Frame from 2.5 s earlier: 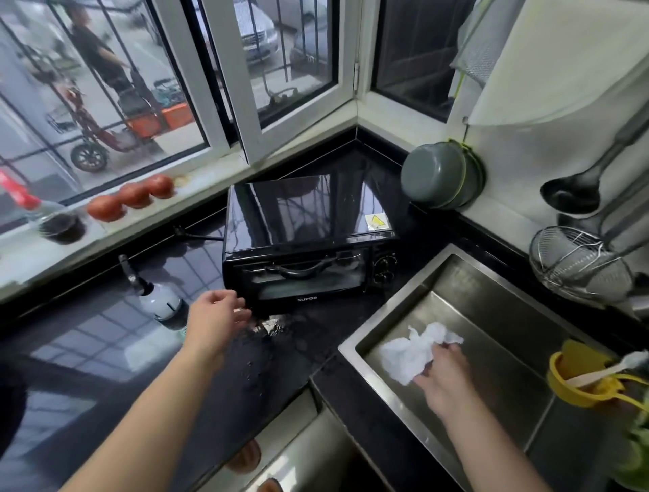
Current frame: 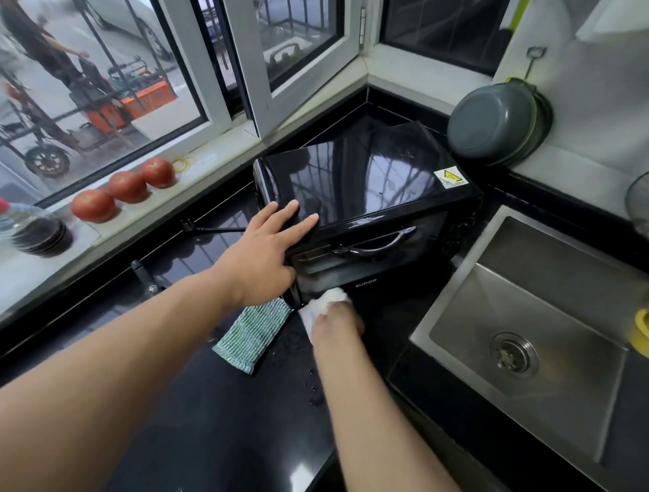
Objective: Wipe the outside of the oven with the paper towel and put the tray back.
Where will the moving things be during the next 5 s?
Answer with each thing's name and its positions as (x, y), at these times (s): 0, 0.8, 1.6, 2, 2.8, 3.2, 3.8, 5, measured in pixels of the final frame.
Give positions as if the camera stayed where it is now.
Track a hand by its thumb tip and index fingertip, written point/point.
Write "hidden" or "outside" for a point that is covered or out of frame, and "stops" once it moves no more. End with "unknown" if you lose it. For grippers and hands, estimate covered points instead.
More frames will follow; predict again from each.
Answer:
white paper towel: (322, 305) (309, 310) (366, 369) (382, 369) (425, 280) (342, 201) (339, 142) hidden
black toaster oven: (365, 211) (363, 211) (363, 209) (363, 209) (363, 209) (365, 193) (348, 202) (348, 198)
left hand: (284, 266)/(313, 209) (285, 264)/(314, 210) (315, 376)/(321, 378) (316, 368)/(328, 374) (394, 301)/(403, 283) (303, 286)/(299, 225) (278, 297)/(274, 234) (224, 366)/(230, 344)
right hand: (316, 314)/(319, 309) (308, 310)/(316, 306) (414, 322)/(378, 330) (426, 345)/(414, 329) (440, 283)/(412, 253) (348, 235)/(346, 223) (342, 140)/(350, 154) (259, 273)/(262, 251)

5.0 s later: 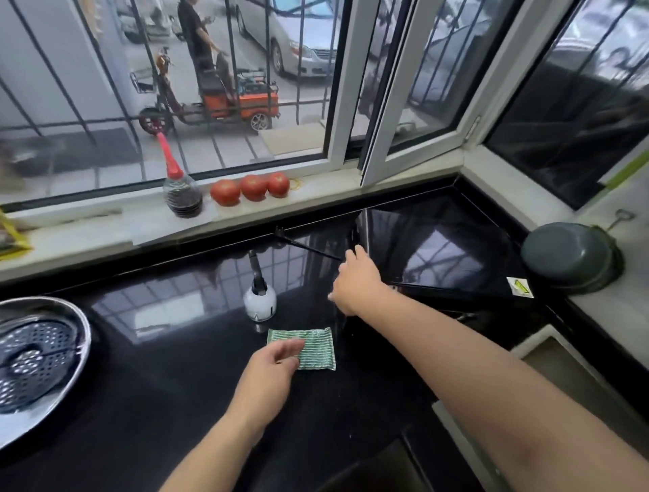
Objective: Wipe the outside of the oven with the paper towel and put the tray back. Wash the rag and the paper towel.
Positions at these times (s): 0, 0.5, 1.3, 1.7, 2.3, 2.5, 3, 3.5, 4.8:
white paper towel: hidden (511, 284) (498, 212) (422, 372) (499, 487) outside outside outside outside
black toaster oven: (436, 272) (436, 272) (407, 227) (406, 221) stops
green striped rag: (307, 348) (307, 348) (307, 348) (307, 348) (408, 377) (550, 453) (626, 468) (579, 462) (583, 470)
left hand: (295, 360)/(306, 345) (352, 326)/(353, 290) (395, 228)/(373, 216) (307, 390)/(319, 382) (393, 368)/(404, 371) (528, 430)/(545, 425) (591, 437)/(615, 453) (561, 465)/(560, 434) (576, 458)/(589, 459)
right hand: (338, 298)/(342, 282) (509, 299)/(508, 287) (500, 226)/(494, 211) (427, 378)/(426, 366) (502, 488)/(502, 470) outside outside outside outside

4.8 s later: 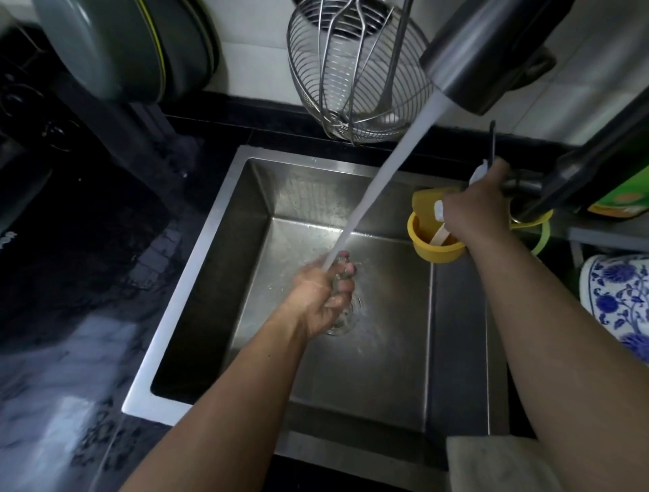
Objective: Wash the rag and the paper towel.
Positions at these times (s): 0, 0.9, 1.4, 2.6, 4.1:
green striped rag: (336, 284) (318, 285) (303, 290) (329, 296) (322, 286)
left hand: (338, 270)/(346, 259) (311, 288)/(309, 255) (290, 272)/(307, 275) (326, 252)/(334, 275) (318, 284)/(328, 265)

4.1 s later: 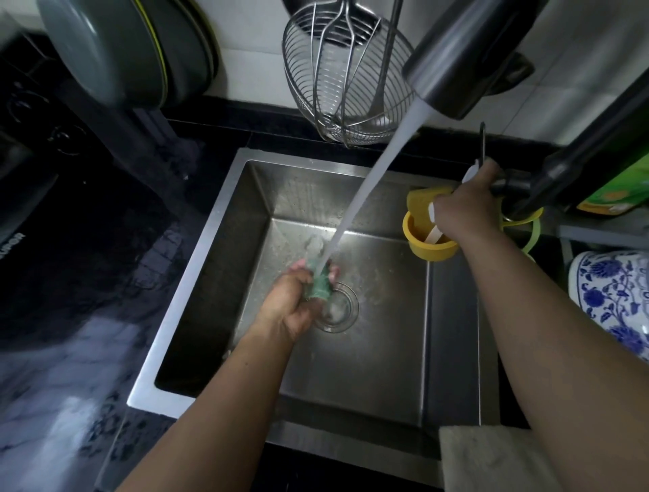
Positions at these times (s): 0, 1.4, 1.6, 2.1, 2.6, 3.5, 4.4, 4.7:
white paper towel: (432, 212) (453, 362) (458, 356) (457, 275) (453, 226) (447, 231) (443, 233) (441, 233)
green striped rag: (319, 284) hidden hidden (319, 277) (328, 258) (324, 279) (319, 284) (318, 247)
thin metal faucet lever: (483, 144) (512, 139) (512, 139) (512, 139) (487, 144) (492, 142) stops
left hand: (316, 282)/(325, 263) (317, 233)/(320, 242) (328, 206)/(323, 224) (312, 252)/(331, 267) (324, 249)/(336, 243) (308, 239)/(336, 253) (334, 268)/(330, 245) (317, 225)/(329, 241)
right hand: (451, 200)/(488, 157) (470, 350)/(464, 326) (477, 346)/(468, 320) (468, 258)/(502, 211) (465, 212)/(492, 154) (463, 217)/(493, 153) (456, 219)/(493, 158) (451, 224)/(493, 158)

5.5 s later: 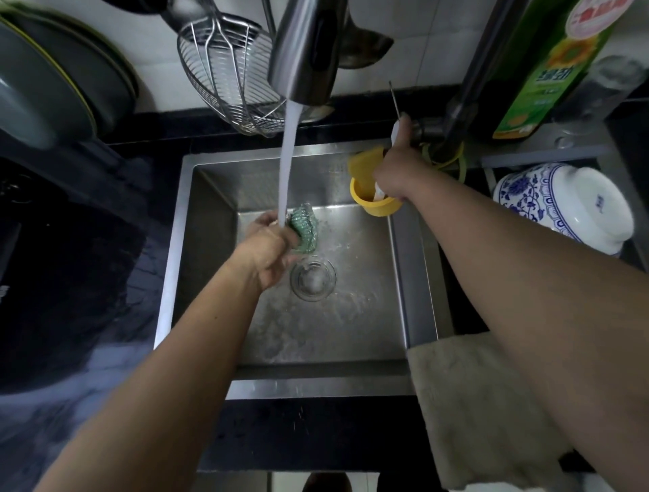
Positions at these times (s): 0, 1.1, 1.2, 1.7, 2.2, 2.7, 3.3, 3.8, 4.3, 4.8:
white paper towel: (379, 191) (380, 191) (379, 191) (380, 191) (388, 229) (397, 277) (416, 299) (457, 313) (574, 308) (489, 301)
green striped rag: (302, 229) (306, 240) (305, 244) (284, 242) (274, 250) (239, 261) hidden hidden (468, 205) (455, 213)
thin metal faucet lever: (394, 100) (395, 100) (395, 101) (395, 101) (413, 90) (407, 103) stops
left hand: (297, 246)/(296, 222) (292, 242)/(296, 229) (290, 253)/(295, 233) (284, 238)/(283, 225) (298, 246)/(292, 237) (257, 224)/(248, 241) (263, 195)/(258, 204) (305, 317)/(291, 299) (449, 229)/(464, 209) (415, 241)/(420, 220)
right hand: (391, 176)/(408, 111) (391, 171)/(409, 111) (391, 171)/(409, 111) (390, 173)/(408, 109) (400, 161)/(405, 100) (393, 276)/(386, 256) (411, 298)/(404, 269) (445, 303)/(436, 282) (563, 303)/(553, 282) (484, 297)/(464, 276)

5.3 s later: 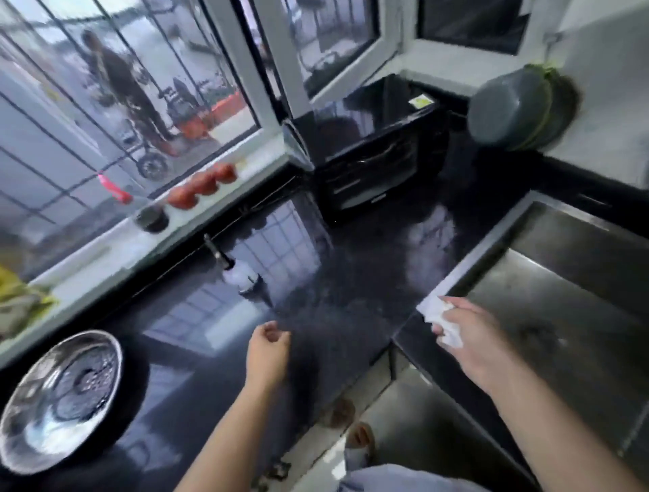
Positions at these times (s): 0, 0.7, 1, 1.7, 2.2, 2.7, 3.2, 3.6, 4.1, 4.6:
white paper towel: (440, 319) (440, 325) outside (594, 299) (599, 298) (589, 284) (598, 280) (605, 277) (565, 310) (571, 292)
white spray bottle with black nozzle: (238, 273) (319, 263) (524, 285) (506, 284) (492, 287) stops
left hand: (286, 333)/(277, 325) (335, 277)/(329, 270) (546, 304)/(528, 286) (511, 299)/(498, 280) (498, 297)/(485, 290) (497, 298)/(482, 291) (493, 298)/(480, 297) (495, 299)/(479, 299) stops
right hand: (444, 316)/(432, 300) (438, 325)/(434, 309) outside (597, 288)/(586, 281) (611, 283)/(588, 275) (612, 269)/(591, 267) (605, 267)/(586, 278) (598, 279)/(601, 272) (590, 283)/(582, 294) (585, 293)/(580, 292)

